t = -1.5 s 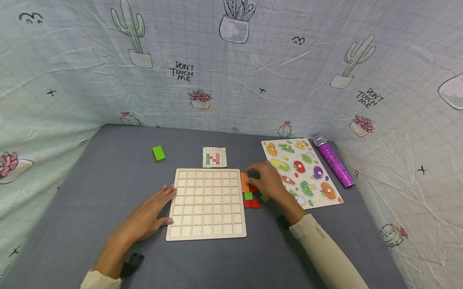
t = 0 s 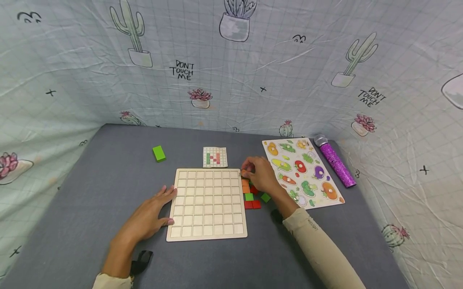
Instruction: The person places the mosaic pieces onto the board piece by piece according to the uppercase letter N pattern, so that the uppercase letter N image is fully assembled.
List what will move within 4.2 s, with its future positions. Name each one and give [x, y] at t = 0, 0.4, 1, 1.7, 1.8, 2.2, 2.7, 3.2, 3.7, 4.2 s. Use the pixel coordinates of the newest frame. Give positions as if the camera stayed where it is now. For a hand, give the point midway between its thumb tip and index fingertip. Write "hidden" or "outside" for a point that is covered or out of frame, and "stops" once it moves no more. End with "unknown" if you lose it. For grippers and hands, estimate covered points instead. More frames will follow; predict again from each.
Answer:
orange square tile: [245, 174] [233, 177] [220, 189] stops
orange square tile: [245, 183] [245, 183] [245, 183] [245, 183] [245, 183] [245, 183] [245, 183] [245, 183] [245, 182] [235, 186]
right hand: [240, 173] [232, 176] [220, 187] [217, 190] [217, 190] [223, 187] [239, 185] [242, 182] [243, 181] [235, 186]

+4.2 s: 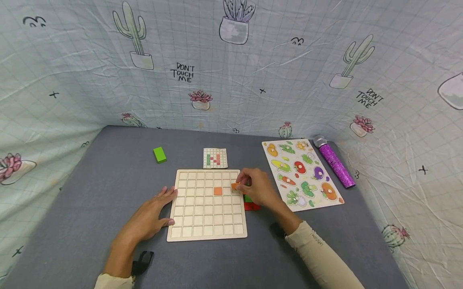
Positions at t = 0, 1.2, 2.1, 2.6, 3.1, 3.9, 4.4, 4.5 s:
orange square tile: [234, 186] [218, 201] stops
orange square tile: [246, 191] [246, 191] [246, 191] [246, 191] [246, 190] [232, 198] [221, 206] [219, 207]
right hand: [235, 186] [219, 200] [240, 193] [243, 191] [243, 189] [232, 198] [221, 206] [220, 207]

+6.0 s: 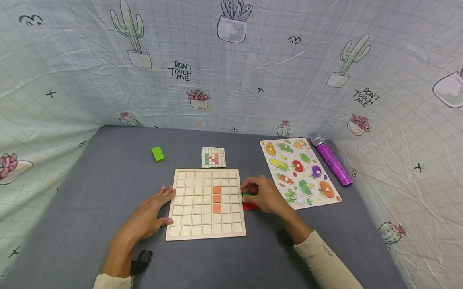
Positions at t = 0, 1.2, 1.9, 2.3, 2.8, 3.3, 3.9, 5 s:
red square tile: [253, 190] [252, 191] [251, 191] [241, 197] [224, 209] [217, 218] stops
right hand: [240, 196] [248, 192] [249, 192] [240, 197] [224, 209] [218, 216] [218, 218] [244, 209]

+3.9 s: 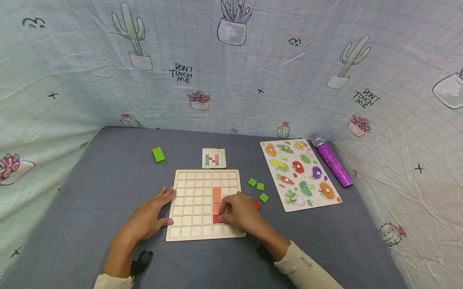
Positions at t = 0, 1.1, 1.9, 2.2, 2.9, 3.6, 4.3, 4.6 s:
red square tile: hidden [247, 207] [247, 208] [244, 207] [223, 208] [211, 209] [207, 210] [207, 210]
right hand: [218, 219] [245, 209] [244, 212] [242, 209] [223, 208] [212, 209] [209, 209] [215, 209]

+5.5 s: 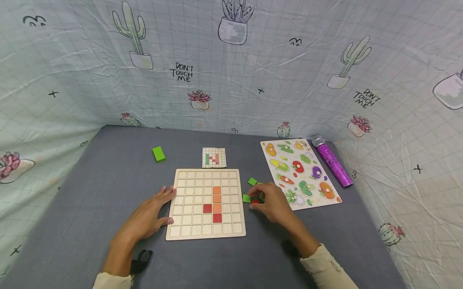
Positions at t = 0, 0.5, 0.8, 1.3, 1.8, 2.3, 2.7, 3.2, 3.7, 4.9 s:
red square tile: [255, 203] [255, 205] [255, 205] [242, 204] [226, 204] [215, 204] [208, 203] [200, 200] stops
right hand: [247, 203] [253, 206] [251, 208] [242, 204] [227, 204] [216, 203] [209, 202] [202, 199] [199, 199] [237, 198]

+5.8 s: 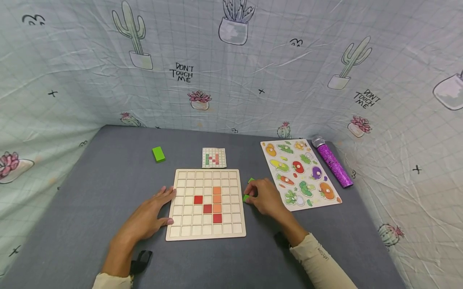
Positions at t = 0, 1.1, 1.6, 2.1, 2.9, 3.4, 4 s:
green square tile: [246, 198] [219, 191] [202, 191] [193, 190] [190, 191] stops
right hand: [244, 199] [219, 190] [203, 191] [194, 189] [192, 189] [207, 183] [227, 181]

